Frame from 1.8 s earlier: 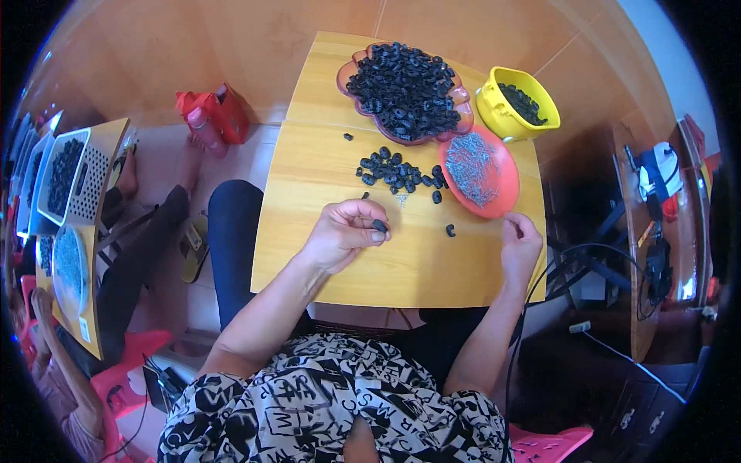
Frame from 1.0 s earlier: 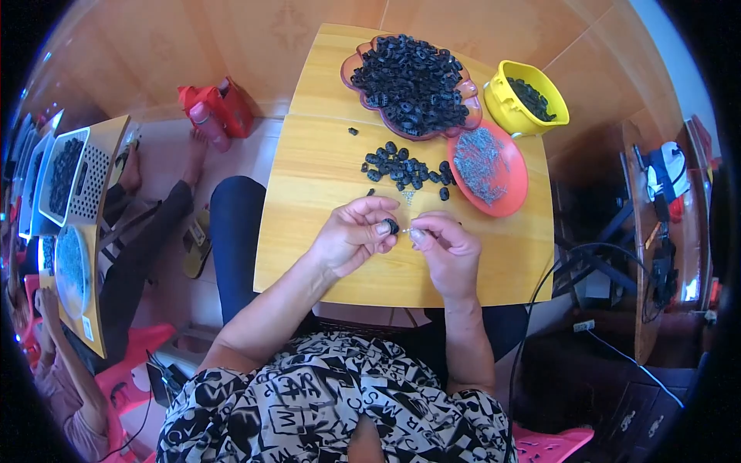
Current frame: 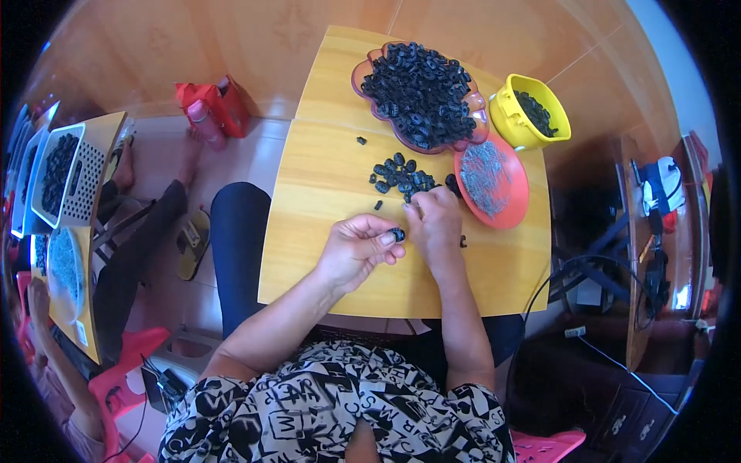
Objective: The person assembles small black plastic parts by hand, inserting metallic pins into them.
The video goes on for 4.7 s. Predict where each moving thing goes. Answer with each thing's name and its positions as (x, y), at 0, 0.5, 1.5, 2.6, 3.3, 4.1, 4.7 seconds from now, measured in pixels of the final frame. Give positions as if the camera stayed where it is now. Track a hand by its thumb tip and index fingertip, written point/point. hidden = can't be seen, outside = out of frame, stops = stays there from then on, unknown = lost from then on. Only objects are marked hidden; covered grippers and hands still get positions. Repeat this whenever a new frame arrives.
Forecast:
black oval plastic shell: (451, 207) (451, 207) (451, 207) (451, 207) (451, 207) (448, 205) (422, 226)
small black plastic insert: hidden (410, 208) (405, 251) hidden hidden hidden hidden
left hand: (389, 237)/(395, 228) (388, 236)/(394, 227) (397, 250)/(401, 244) (398, 249)/(402, 234) (386, 228)/(385, 218) (420, 224)/(413, 223) (400, 235)/(406, 215)
right hand: (411, 209)/(418, 207) (416, 213)/(420, 208) (411, 254)/(412, 253) (414, 246)/(409, 245) (477, 193)/(476, 193) (448, 219)/(450, 215) (425, 232)/(427, 228)

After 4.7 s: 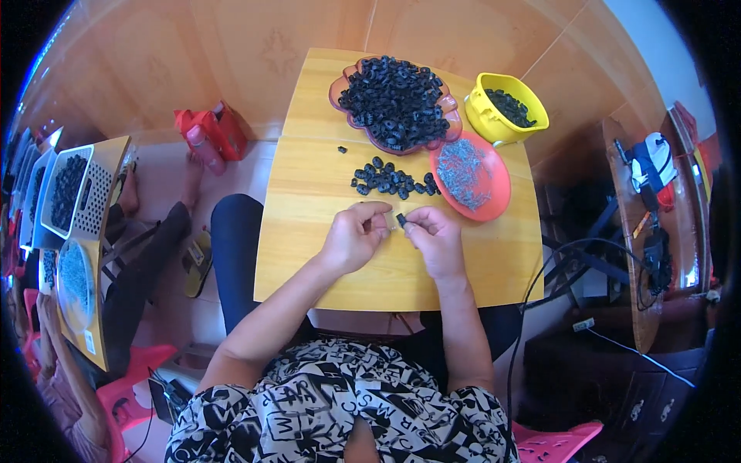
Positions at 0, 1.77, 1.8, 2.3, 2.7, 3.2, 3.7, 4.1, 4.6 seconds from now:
black oval plastic shell: (402, 220) (369, 239) (366, 241) (364, 230) (375, 230) (388, 234) (392, 247) (393, 253) (392, 255)
small black plastic insert: hidden hidden hidden hidden (400, 217) (403, 238) (398, 248) hidden hidden
left hand: (384, 232)/(389, 213) (366, 244)/(374, 234) (364, 244)/(372, 235) (363, 238)/(373, 232) (373, 237)/(379, 229) (386, 240)/(390, 231) (392, 250)/(397, 245) (393, 256)/(398, 253) (396, 260)/(400, 255)
right hand: (407, 227)/(408, 223) (376, 196)/(378, 193) (368, 194)/(368, 190) (359, 192)/(363, 189) (409, 218)/(400, 214) (408, 243)/(403, 236) (404, 250)/(404, 240) (400, 257)/(405, 245) (395, 258)/(394, 246)

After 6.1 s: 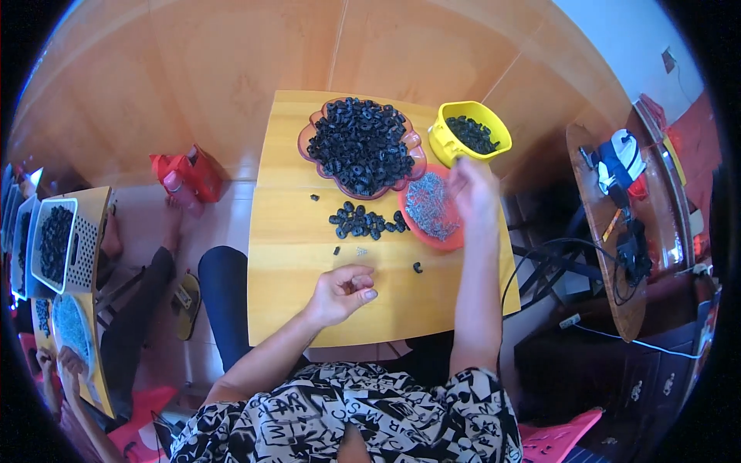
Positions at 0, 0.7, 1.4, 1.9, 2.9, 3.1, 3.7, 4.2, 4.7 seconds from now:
black oval plastic shell: (340, 233) (340, 233) (337, 234) (355, 256) (355, 265) (348, 270) (351, 274) (341, 297) (321, 278)
left hand: (374, 295)/(372, 274) (321, 241)/(319, 235) (340, 241)/(337, 233) (360, 262)/(364, 250) (358, 273)/(359, 258) (350, 276)/(349, 262) (349, 274)/(352, 265) (340, 297)/(345, 291) (316, 280)/(322, 273)
right hand: (465, 161)/(462, 166) (410, 256)/(411, 251) (369, 258)/(369, 255) (376, 260)/(373, 261) (385, 264)/(383, 258) (376, 269)/(375, 263) (367, 278)/(365, 271) (351, 297)/(353, 290) (340, 260)/(342, 257)

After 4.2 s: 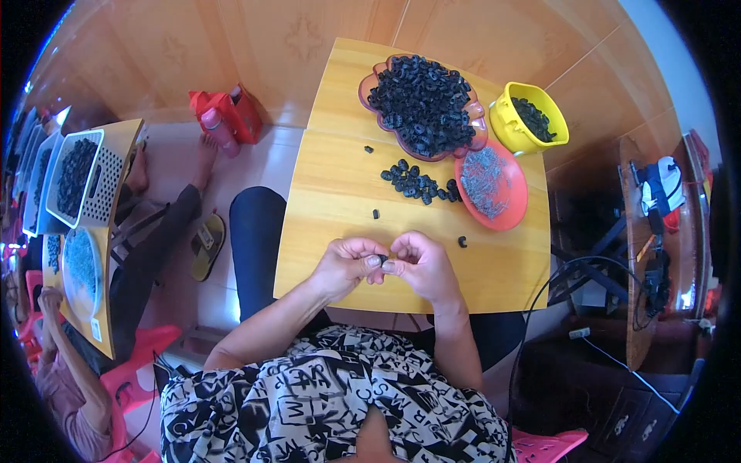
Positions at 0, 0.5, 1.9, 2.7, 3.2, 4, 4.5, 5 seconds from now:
black oval plastic shell: (381, 260) (365, 237) (371, 247) (375, 238) (380, 252) (384, 239) hidden hidden
small black plastic insert: (376, 214) (377, 215) (379, 248) hidden hidden hidden hidden hidden
left hand: (379, 261)/(386, 254) (358, 239)/(365, 231) (374, 248)/(376, 242) (367, 241)/(374, 232) (372, 254)/(380, 245) (376, 248)/(380, 232) stops
right hand: (390, 261)/(394, 254) (384, 221)/(386, 218) (387, 248)/(385, 247) (394, 234)/(389, 238) (387, 259)/(386, 255) (403, 238)/(397, 241) (508, 154)/(503, 155) (480, 192)/(475, 198)

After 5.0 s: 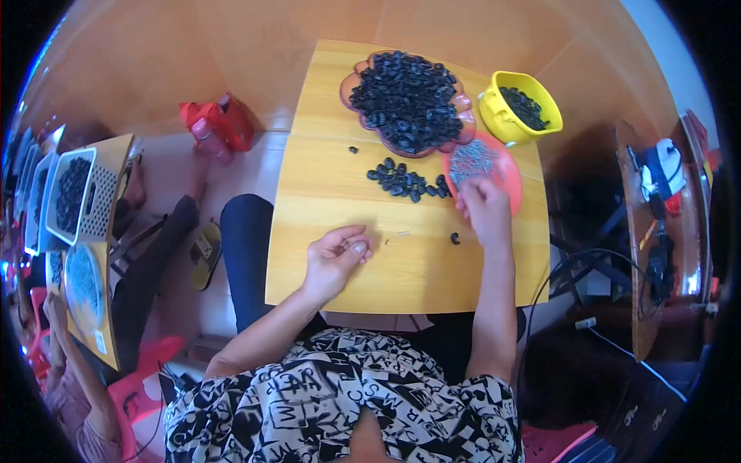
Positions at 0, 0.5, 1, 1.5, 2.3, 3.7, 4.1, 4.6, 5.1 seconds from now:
black oval plastic shell: hidden hidden hidden hidden (383, 200) (402, 237) (372, 190) (382, 207) (395, 223)
small black plastic insert: (353, 149) (353, 149) (353, 149) (353, 149) (353, 149) (353, 149) (353, 149) (402, 211) (405, 223)
left hand: (362, 247)/(362, 231) (346, 199)/(345, 184) (348, 156)/(352, 151) (374, 213)/(373, 200) (382, 201)/(386, 189) (403, 242)/(409, 238) (368, 196)/(373, 185) (379, 212)/(384, 199) (392, 224)/(399, 216)
right hand: (466, 186)/(461, 192) (402, 244)/(403, 234) (411, 233)/(416, 231) (416, 237)/(420, 235) (416, 229)/(415, 224) (413, 246)/(417, 237) (408, 219)/(408, 207) (404, 214)/(404, 208) (409, 226)/(407, 218)

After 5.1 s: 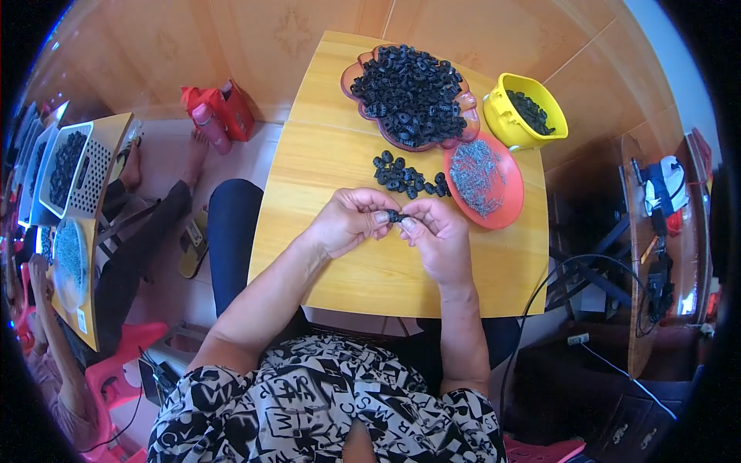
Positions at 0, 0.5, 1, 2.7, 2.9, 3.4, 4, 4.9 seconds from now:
bunch of black oval plastic parts: (402, 175) (402, 175) (402, 175) (402, 175) (402, 175) (402, 175) (395, 183) (385, 202)
left hand: (388, 218)/(396, 210) (391, 226)/(398, 222) (393, 229)/(399, 227) (393, 218)/(393, 208) (392, 216)/(393, 208) (376, 208)/(381, 187) (409, 231)/(419, 201) (382, 158)/(376, 151)
right hand: (406, 221)/(405, 212) (402, 231)/(404, 228) (403, 235)/(401, 237) (474, 168)/(468, 173) (539, 124)/(532, 125) (501, 177)/(502, 171) (466, 192)/(465, 180) (483, 190)/(482, 186)

